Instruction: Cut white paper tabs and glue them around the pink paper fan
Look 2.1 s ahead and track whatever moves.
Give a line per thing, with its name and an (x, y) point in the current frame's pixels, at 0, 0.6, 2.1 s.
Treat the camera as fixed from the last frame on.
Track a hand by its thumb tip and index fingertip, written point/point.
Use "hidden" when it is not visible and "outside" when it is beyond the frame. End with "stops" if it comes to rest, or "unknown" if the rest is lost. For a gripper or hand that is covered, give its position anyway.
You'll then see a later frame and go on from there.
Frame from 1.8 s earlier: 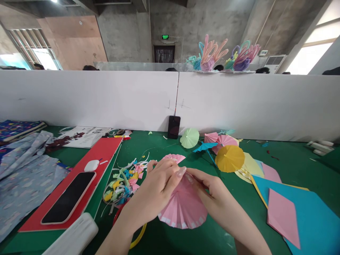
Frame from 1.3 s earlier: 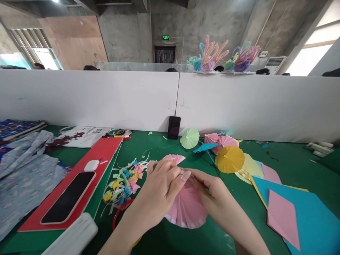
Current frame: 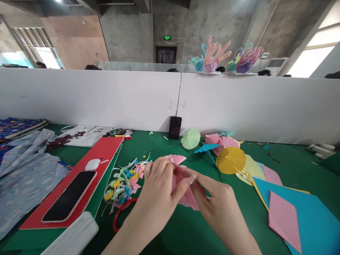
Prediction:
round pink pleated paper fan: (183, 190) (179, 209) (180, 204)
left hand: (188, 176)/(180, 180) (181, 173)/(178, 177) (176, 173)/(179, 180)
right hand: (191, 179)/(179, 170) (188, 183)/(182, 161) (185, 184)/(176, 164)

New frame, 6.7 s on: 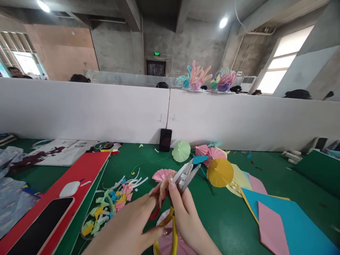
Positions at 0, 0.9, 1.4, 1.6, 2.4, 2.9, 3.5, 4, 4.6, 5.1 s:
round pink pleated paper fan: (171, 239) (171, 239) (171, 239) (171, 239) (171, 239) outside outside outside (144, 253) (144, 254)
red and yellow handled scissors: (173, 200) (163, 219) (164, 225) (169, 226) (217, 214) (206, 225) (205, 249) stops
thin white tape roll: (182, 175) (174, 177) (174, 180) (178, 180) (218, 188) (199, 197) (191, 210) hidden hidden hidden
small white tape tab: hidden hidden hidden hidden (170, 177) (171, 181) (169, 182) (169, 198) (161, 188) (161, 187)
right hand: (171, 180)/(164, 192) (162, 200)/(164, 170) (161, 206)/(166, 172) (164, 208)/(170, 173) (204, 194)/(203, 187) (189, 210)/(189, 199) (166, 221)/(161, 226) (168, 186)/(168, 197) (165, 189)/(164, 195) (162, 197)/(160, 201)

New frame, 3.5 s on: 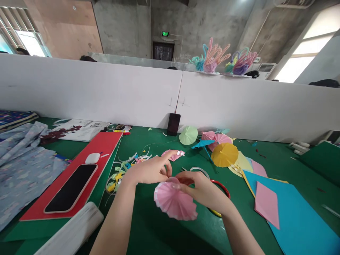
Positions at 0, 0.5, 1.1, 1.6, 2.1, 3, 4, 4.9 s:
round pink pleated paper fan: (175, 199) (178, 182) (174, 179) (172, 181) (177, 178) (178, 172) (180, 173) (184, 179)
small white tape tab: (181, 153) (183, 160) (174, 155) (174, 155) (176, 154) (179, 147) (174, 148) hidden
left hand: (171, 180)/(180, 155) (181, 152)/(177, 164) (175, 149)/(169, 159) (171, 152)/(173, 158) (173, 151)/(176, 158) (177, 149)/(177, 152) (174, 149)/(173, 154) (180, 152)/(181, 165)
right hand: (178, 180)/(173, 184) (180, 156)/(180, 164) (179, 156)/(177, 162) (176, 162)/(173, 165) (177, 159)/(170, 157) (180, 156)/(171, 150) (186, 157)/(181, 151) (184, 164)/(172, 156)

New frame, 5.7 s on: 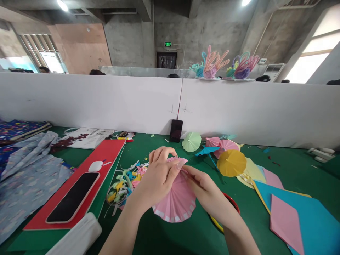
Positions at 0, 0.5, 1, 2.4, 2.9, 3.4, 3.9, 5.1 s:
round pink pleated paper fan: (175, 193) (173, 194) (176, 190) (175, 193) (176, 198) (165, 206) stops
red and yellow handled scissors: (219, 210) (219, 210) (219, 210) (219, 210) (219, 210) (219, 210) (219, 210) (210, 212)
thin white tape roll: hidden hidden hidden hidden hidden (207, 194) (204, 184) (231, 179)
left hand: (179, 161)/(182, 173) (177, 162)/(178, 177) (182, 163)/(178, 174) (168, 153)/(168, 157) (175, 161)/(177, 170) (163, 152)/(162, 151) (170, 169)/(172, 166) (205, 227)/(208, 204)
right hand: (182, 176)/(170, 162) (182, 176)/(170, 162) (180, 173)/(171, 164) (188, 172)/(181, 158) (187, 177)/(181, 158) (179, 175)/(177, 170) (208, 191)/(207, 184) (225, 179)/(222, 175)

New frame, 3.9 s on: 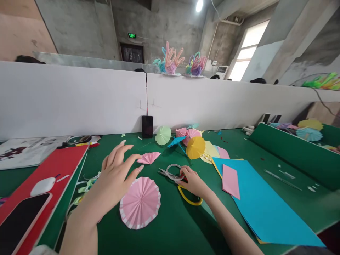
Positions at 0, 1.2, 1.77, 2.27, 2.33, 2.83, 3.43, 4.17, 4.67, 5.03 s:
red and yellow handled scissors: (183, 186) (175, 193) (183, 195) (164, 177) (158, 172) (109, 158) (104, 155) (74, 164) (131, 171) (128, 164)
thin white tape roll: (175, 172) (196, 161) (202, 165) (211, 164) (207, 164) (159, 168) (138, 163) (169, 154) (173, 147) (186, 142)
left hand: (138, 167)/(140, 163) (178, 208)/(180, 188) (178, 216)/(175, 195) (184, 187)/(173, 173) (178, 179)/(170, 167) (136, 159)/(140, 154) (107, 149)/(126, 143) (99, 155)/(94, 142) (135, 174)/(133, 152) unknown
right hand: (179, 177)/(178, 171) (191, 163)/(190, 161) (199, 162)/(198, 157) (214, 163)/(199, 162) (209, 161)/(194, 159) (161, 182)/(150, 180) (150, 181)/(140, 182) (179, 168)/(167, 169) (188, 160)/(177, 154) (202, 158)/(194, 152)

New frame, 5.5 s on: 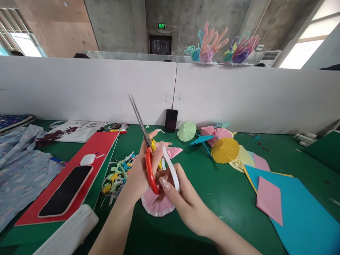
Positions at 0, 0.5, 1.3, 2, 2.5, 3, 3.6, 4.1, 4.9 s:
red and yellow handled scissors: (149, 145) (157, 147) (188, 135) (162, 146) (157, 150) (147, 147) (165, 155) (167, 160) (168, 161)
thin white tape roll: (171, 170) (177, 173) (194, 168) (185, 181) (176, 168) (193, 157) (196, 151) (195, 157) (194, 161)
left hand: (161, 145)/(159, 133) (177, 155)/(160, 126) (185, 165)/(167, 136) (190, 162)/(171, 134) (168, 161)/(158, 138) (159, 156)/(151, 136) (162, 168)/(164, 152) (158, 172)/(164, 161) (158, 173)/(163, 162)
right hand: (166, 178)/(166, 185) (175, 180)/(174, 191) (191, 170)/(189, 180) (173, 196)/(171, 197) (191, 175)/(179, 155) (201, 155)/(192, 143) (204, 158)/(201, 142) (198, 165)/(187, 164) (197, 169)/(184, 156)

